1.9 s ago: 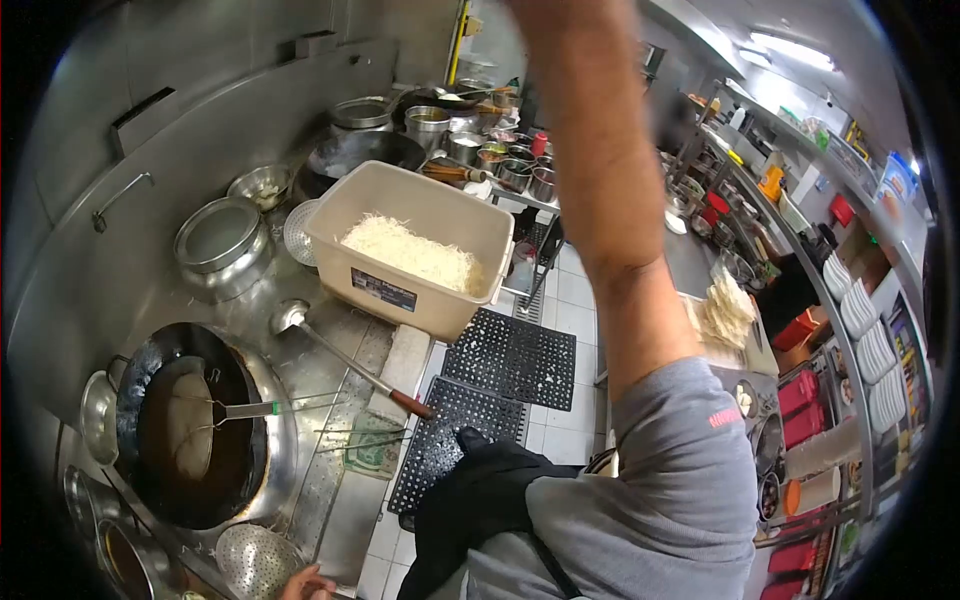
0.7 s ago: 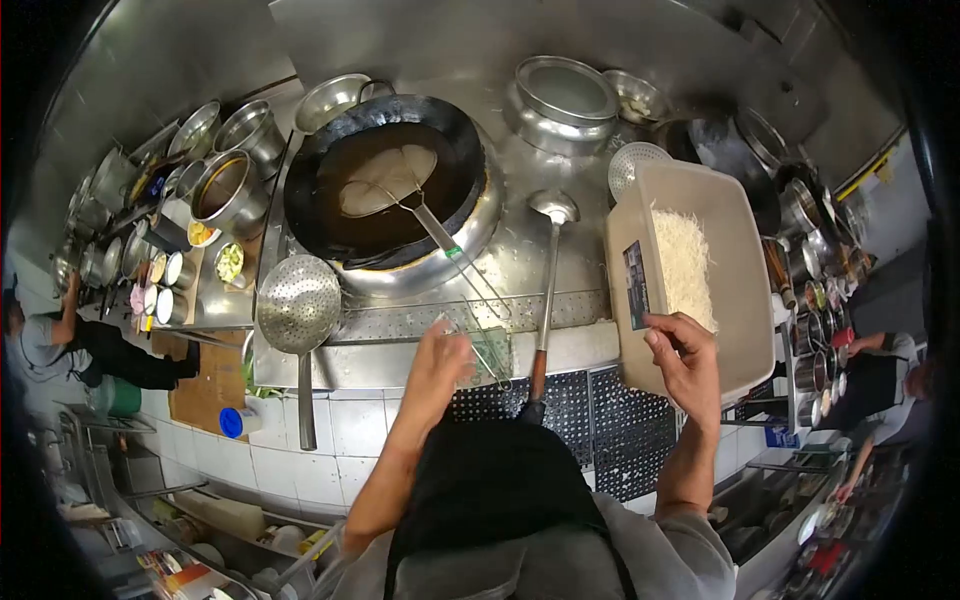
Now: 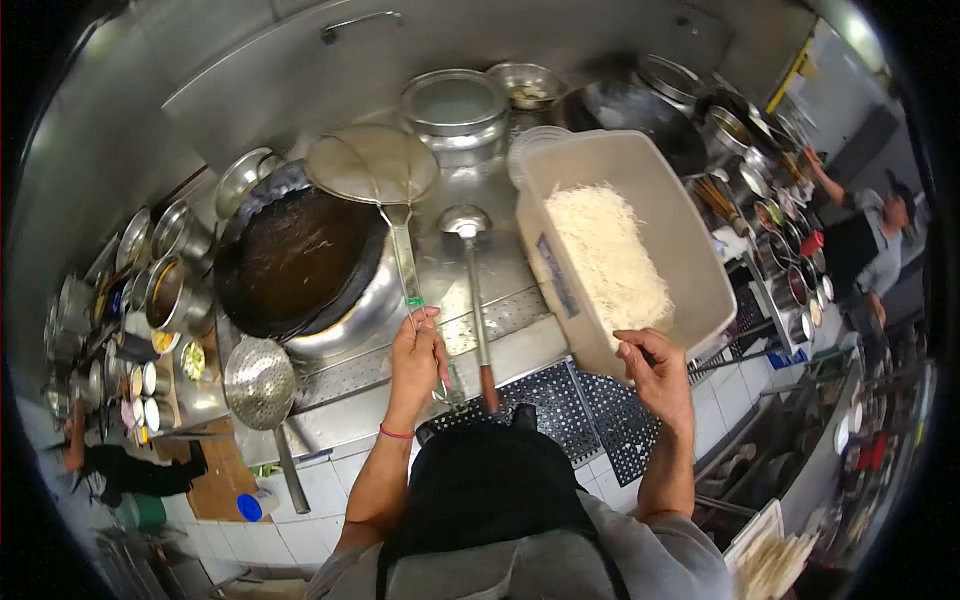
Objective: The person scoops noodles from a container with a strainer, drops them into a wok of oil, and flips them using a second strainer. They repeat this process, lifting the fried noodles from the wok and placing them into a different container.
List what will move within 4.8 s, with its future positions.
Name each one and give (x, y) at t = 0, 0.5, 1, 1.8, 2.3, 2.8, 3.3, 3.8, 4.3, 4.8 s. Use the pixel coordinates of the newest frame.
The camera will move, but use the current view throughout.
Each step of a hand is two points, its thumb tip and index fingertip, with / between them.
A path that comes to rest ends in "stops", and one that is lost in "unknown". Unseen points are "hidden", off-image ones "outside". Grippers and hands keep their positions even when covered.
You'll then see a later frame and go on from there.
wire mesh strainer with green band: (374, 167) (473, 229) stops
bunch of white noodles: hidden hidden hidden hidden (613, 226) (598, 230) (603, 290) (600, 301) (689, 201) (424, 155)
left hand: (428, 320)/(438, 316) (517, 345)/(512, 348) (596, 321)/(569, 288) (591, 323)/(567, 288) (590, 319)/(571, 283) (591, 319)/(569, 281) (590, 322)/(571, 284) (590, 323)/(569, 285) (601, 318)/(573, 293) (477, 419)/(472, 391)
right hand: (625, 345)/(620, 334) (637, 217)/(634, 181) (589, 217)/(573, 189) (587, 250)/(596, 203) (628, 201)/(630, 200) (613, 217)/(613, 204) (600, 276)/(601, 228) (619, 301)/(601, 261) (709, 204)/(701, 175) (415, 148)/(412, 147)

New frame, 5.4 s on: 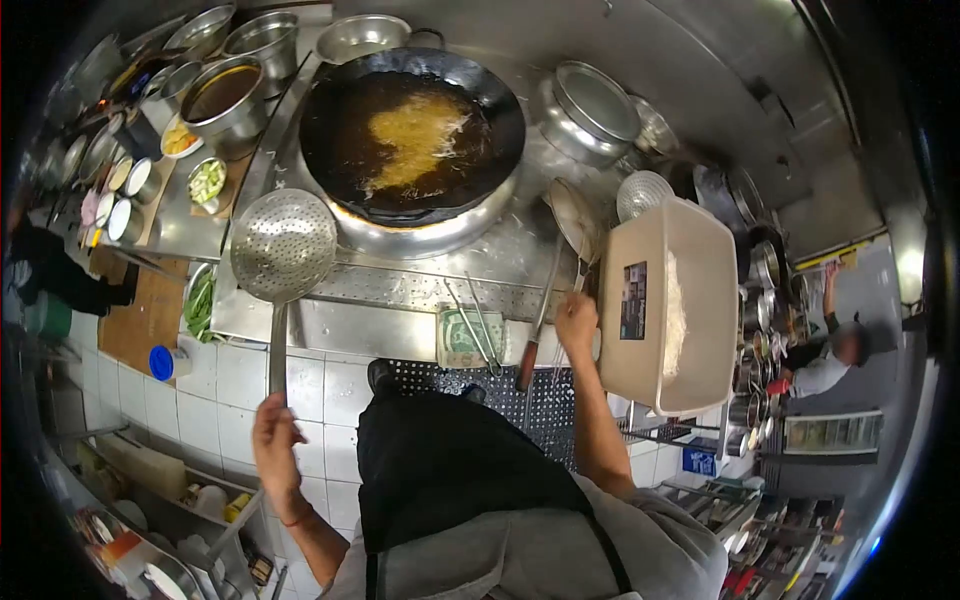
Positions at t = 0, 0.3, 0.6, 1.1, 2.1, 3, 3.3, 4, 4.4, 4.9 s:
wire mesh strainer with green band: (573, 219) (572, 219) (606, 153) (420, 130) (445, 95) (366, 107) (454, 63) (464, 90) (422, 84) (483, 81)
bunch of white noodles: (415, 135) (415, 135) (415, 135) (415, 135) (400, 134) (405, 126) (387, 128) (383, 133) (364, 143) (370, 143)
left hand: (289, 412)/(284, 394) (274, 353)/(271, 336) (294, 355)/(292, 332) (257, 347)/(258, 328) (277, 352)/(276, 335) (268, 345)/(271, 327) (239, 349)/(241, 334) (225, 367)/(225, 352) (219, 361)/(219, 347) (295, 362)/(284, 357)
right hand: (560, 299)/(566, 292) (559, 325)/(579, 309) (587, 291)/(597, 274) (468, 236)/(466, 228) (523, 225)/(517, 206) (470, 251)/(450, 219) (512, 204)/(504, 187) (537, 177)/(535, 175) (567, 203)/(550, 187) (561, 246)/(549, 233)

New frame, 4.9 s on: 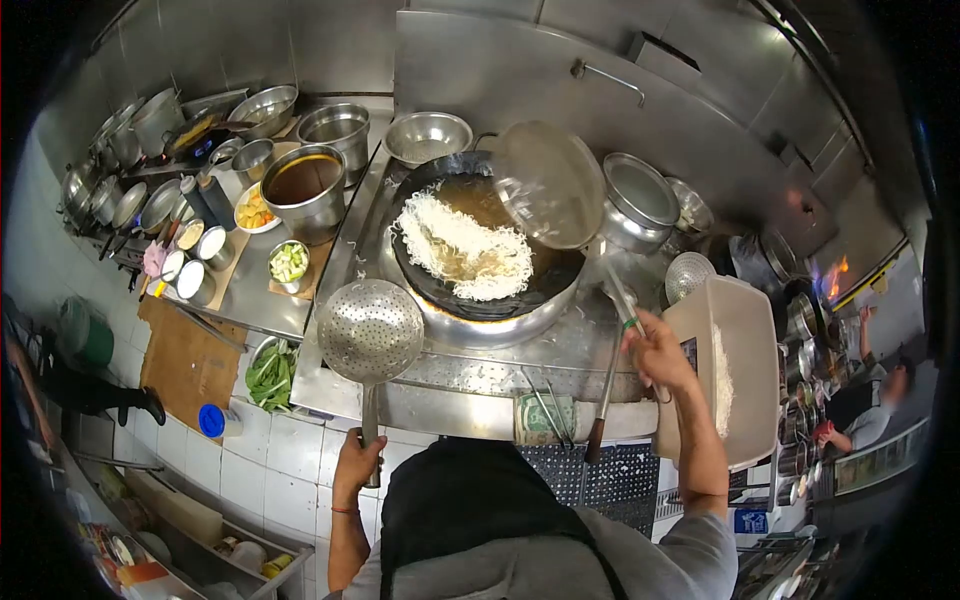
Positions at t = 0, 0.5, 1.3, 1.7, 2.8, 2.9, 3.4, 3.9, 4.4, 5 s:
wire mesh strainer with green band: (547, 184) (487, 241) (524, 171) (518, 181) (575, 203) (563, 232) (521, 233) (481, 211) (500, 262) (451, 228)
perforated steel skimmer: (370, 330) (369, 331) (429, 181) (473, 206) (460, 149) (461, 136) (465, 131) (456, 127) (450, 142) (451, 129)
bunch of white noodles: (465, 247) (460, 246) (482, 180) (494, 208) (474, 143) (474, 128) (478, 123) (469, 118) (462, 134) (463, 121)
left hand: (381, 438)/(368, 433) (380, 445)/(380, 434) (402, 297)/(399, 295) (470, 274)/(463, 279) (443, 208)/(451, 221) (439, 187)/(451, 203) (441, 172)/(453, 190) (441, 182)/(436, 193) (430, 204)/(444, 219) (431, 187)/(446, 205)
right hand: (629, 333)/(618, 323) (581, 314)/(571, 311) (621, 267)/(604, 257) (570, 301)/(567, 270) (609, 310)/(608, 286) (599, 326)/(597, 302) (558, 297)/(555, 299) (558, 290)/(560, 290) (599, 324)/(600, 324) (545, 306)/(544, 303)

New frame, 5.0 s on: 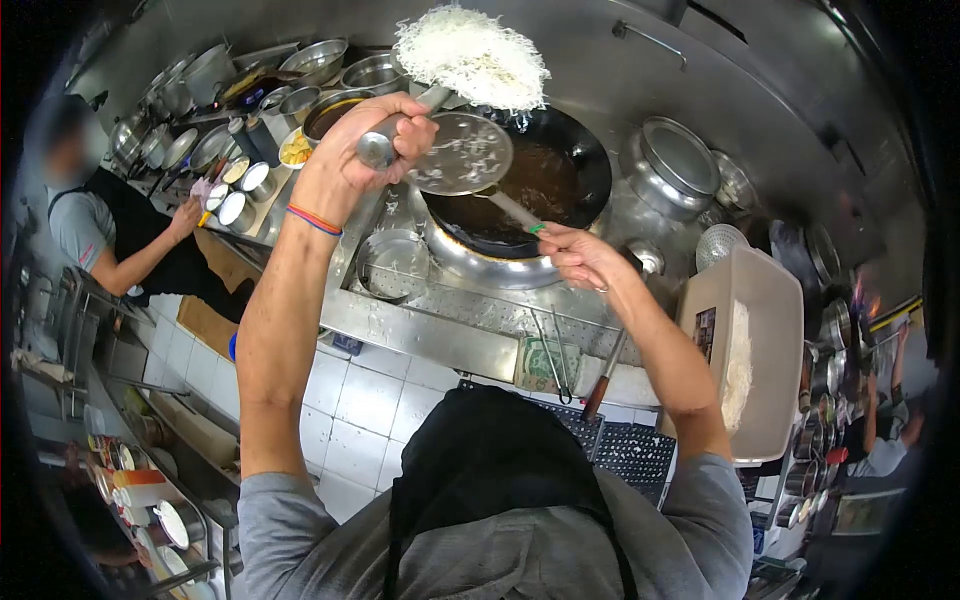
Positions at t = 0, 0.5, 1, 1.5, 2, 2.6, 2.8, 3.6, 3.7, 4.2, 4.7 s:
wire mesh strainer with green band: (458, 154) (596, 116) (517, 191) (588, 83) (467, 64) (549, 66) (568, 105) (777, 64) (778, 80) (761, 127) (717, 249)
perforated steel skimmer: (462, 66) (437, 76) (420, 98) (421, 146) (456, 144) (395, 163) (352, 215) (390, 265) stops
bunch of white noodles: (473, 58) (447, 69) (431, 92) (432, 147) (465, 145) (410, 158) (361, 216) (391, 265) stops
left hand: (419, 105)/(436, 122) (386, 131)/(405, 142) (369, 175)/(384, 182) (388, 246)/(400, 245) (433, 221)/(433, 227) (346, 282)/(367, 273) (322, 352)/(337, 334) (362, 357)/(384, 359) (346, 360)/(371, 368) (282, 322)/(288, 324) (491, 202)/(489, 205)
right hand: (546, 238)/(546, 235) (648, 224)/(645, 206) (611, 281)/(612, 281) (640, 234)/(631, 222) (584, 219)/(575, 194) (605, 224)/(597, 213) (617, 253)/(611, 240) (780, 160)/(785, 147) (771, 172)/(778, 160) (749, 185)/(745, 189) (637, 338)/(661, 312)

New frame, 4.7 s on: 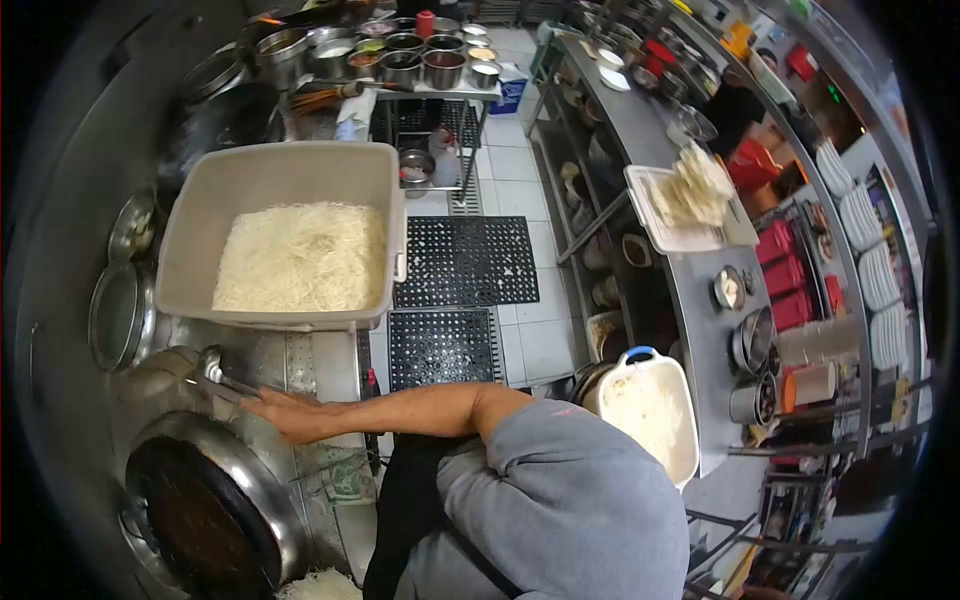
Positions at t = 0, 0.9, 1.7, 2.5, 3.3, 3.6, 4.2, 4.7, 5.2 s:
wire mesh strainer with green band: (159, 374) (206, 360) stops
perforated steel skimmer: outside outside outside (714, 458) (673, 434) (685, 440) (710, 461) (696, 467) outside
bunch of white noodles: (319, 588) (319, 588) outside (690, 469) (638, 452) stops
left hand: (232, 551)/(235, 548) outside (410, 594)/(400, 593) (688, 371)/(688, 383) (656, 338)/(669, 347) (665, 344)/(680, 354) (688, 364)/(698, 373) (683, 359)/(687, 366) (512, 541)/(501, 545)
right hand: (280, 422)/(246, 399) (305, 428)/(291, 431) (260, 508)/(255, 518) (398, 543)/(399, 553) (438, 523)/(439, 532) (435, 527)/(437, 537) outside outside (191, 587)/(184, 591)

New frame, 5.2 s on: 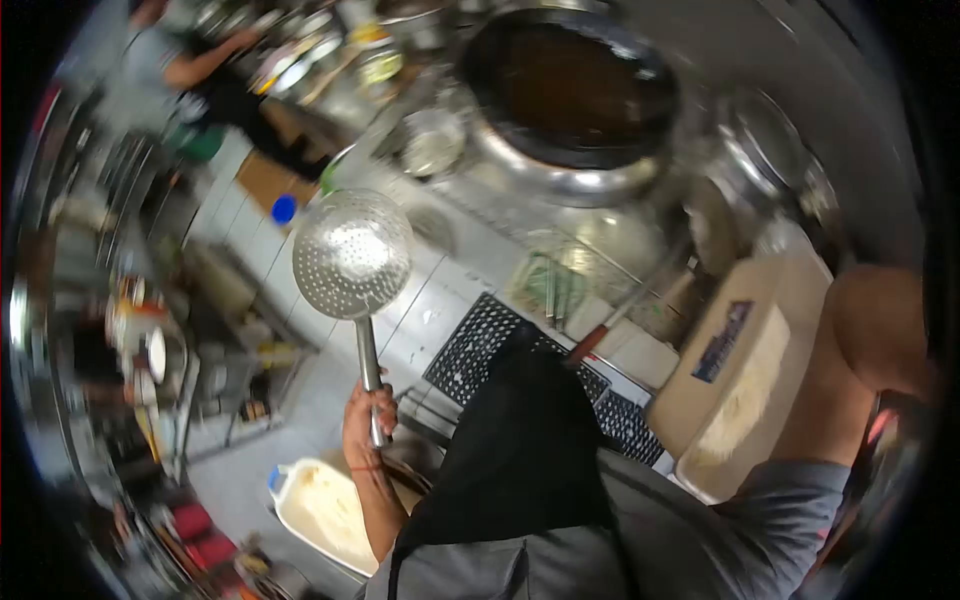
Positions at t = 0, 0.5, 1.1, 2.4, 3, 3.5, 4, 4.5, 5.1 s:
wire mesh strainer with green band: (711, 225) (711, 225) (711, 225) (711, 225) (711, 225) (715, 229) (718, 232) (717, 233) (757, 183)
perforated steel skimmer: (353, 253) (419, 144) (424, 139) stops
bunch of white noodles: hidden hidden (743, 399) (797, 409) (832, 290) (561, 50) (520, 38) stops
left hand: (379, 394)/(379, 376) (393, 236)/(406, 230) (394, 218)/(413, 220) (395, 226)/(409, 221) (400, 234)/(409, 228) (373, 235)/(386, 241) (324, 222)/(329, 223) (352, 186)/(355, 179) (338, 183)/(340, 176)
right hand: (721, 132)/(697, 91) (805, 347)/(815, 342) (739, 392)/(757, 369) (789, 414)/(810, 402) (819, 339)/(834, 307) (611, 56)/(632, 29) (647, 300)/(679, 292) (648, 296)/(673, 309) (682, 279)/(698, 273)

